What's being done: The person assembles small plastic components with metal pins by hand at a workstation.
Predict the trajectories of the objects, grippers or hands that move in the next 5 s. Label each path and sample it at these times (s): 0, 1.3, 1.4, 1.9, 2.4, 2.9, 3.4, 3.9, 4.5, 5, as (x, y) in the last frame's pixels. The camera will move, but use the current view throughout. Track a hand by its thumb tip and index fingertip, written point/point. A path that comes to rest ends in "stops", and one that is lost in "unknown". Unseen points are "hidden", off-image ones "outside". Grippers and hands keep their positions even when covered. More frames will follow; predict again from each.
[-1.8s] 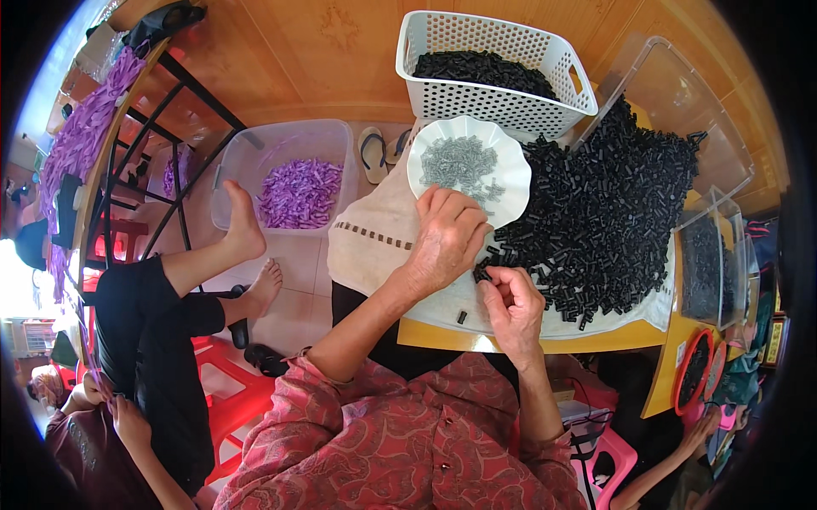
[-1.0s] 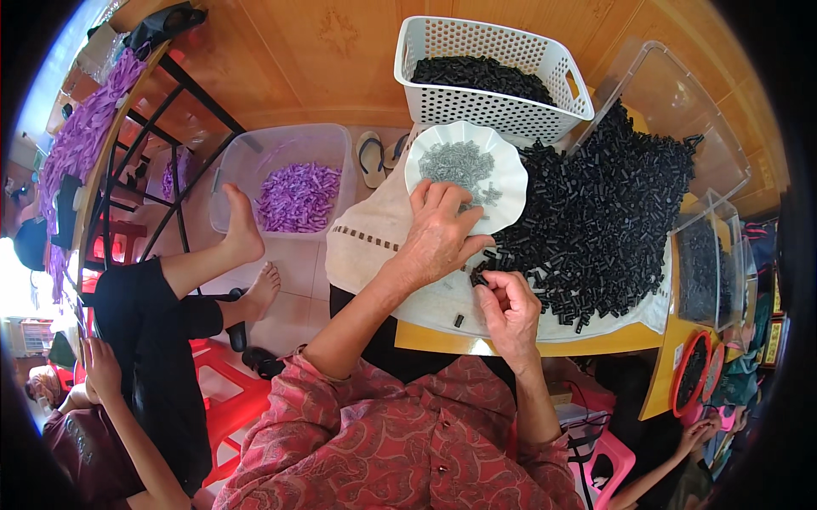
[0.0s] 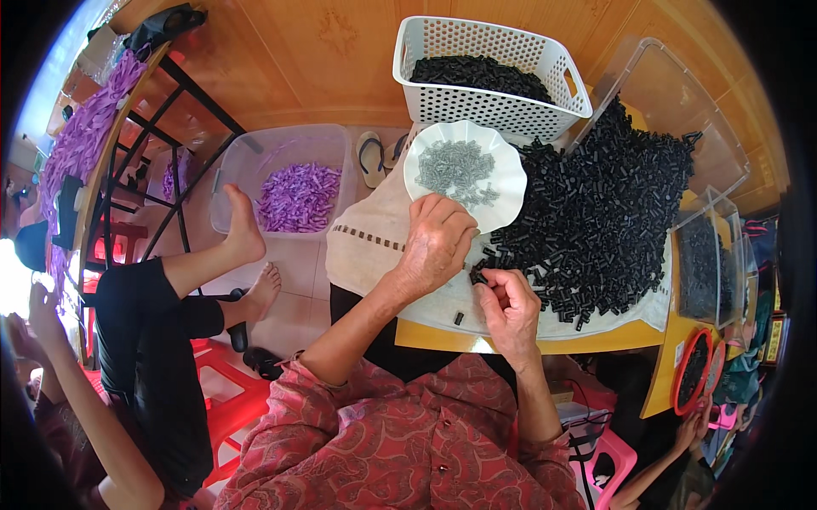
black plastic sleeve: hidden (476, 258) (469, 262) (463, 271) (459, 277) hidden hidden hidden hidden (452, 269)
left hand: (469, 232)/(471, 227) (457, 246)/(465, 249) (456, 251)/(465, 255) (454, 261)/(464, 265) (455, 269)/(460, 265) (454, 268)/(460, 264) (455, 270)/(461, 267) (454, 271)/(461, 268) (451, 271)/(461, 264) (438, 268)/(452, 253)

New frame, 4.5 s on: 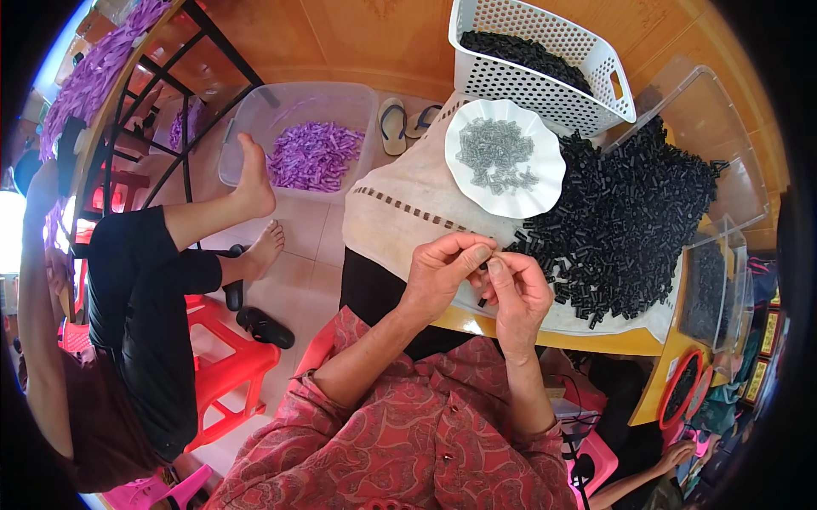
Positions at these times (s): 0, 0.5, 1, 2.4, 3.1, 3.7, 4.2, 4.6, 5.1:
left hand: (482, 251)/(492, 245) (471, 246)/(486, 233) (483, 261)/(492, 240) (479, 259)/(488, 235) (472, 258)/(482, 242) (476, 267)/(489, 252) (476, 263)/(484, 251) stops

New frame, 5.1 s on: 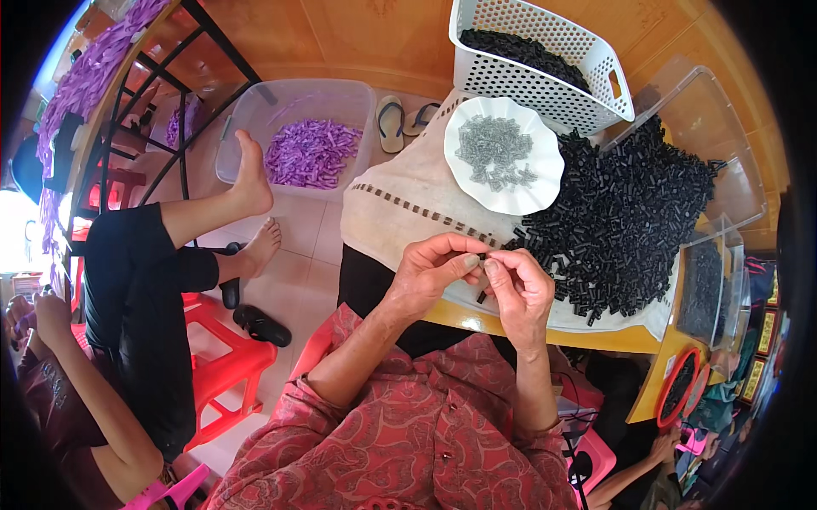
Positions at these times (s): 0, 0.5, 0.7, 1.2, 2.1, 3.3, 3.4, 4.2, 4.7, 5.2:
small black plastic insert: hidden (501, 252) (503, 258) (528, 310) hidden hidden hidden hidden hidden hidden
small black plastic insert: hidden hidden hidden hidden (514, 267) (504, 279) (502, 279) (494, 281) stops
left hand: (470, 258)/(484, 248) (462, 256)/(479, 243) (462, 258)/(475, 242) (455, 256)/(468, 242) (458, 261)/(468, 248) (475, 271)/(491, 265) stops
right hand: (491, 264)/(491, 260) (506, 269)/(503, 263) (513, 273)/(512, 267) (552, 273)/(554, 264) (519, 276)/(528, 267) (511, 284)/(509, 275) (511, 283)/(509, 275) (502, 283)/(501, 279) stops

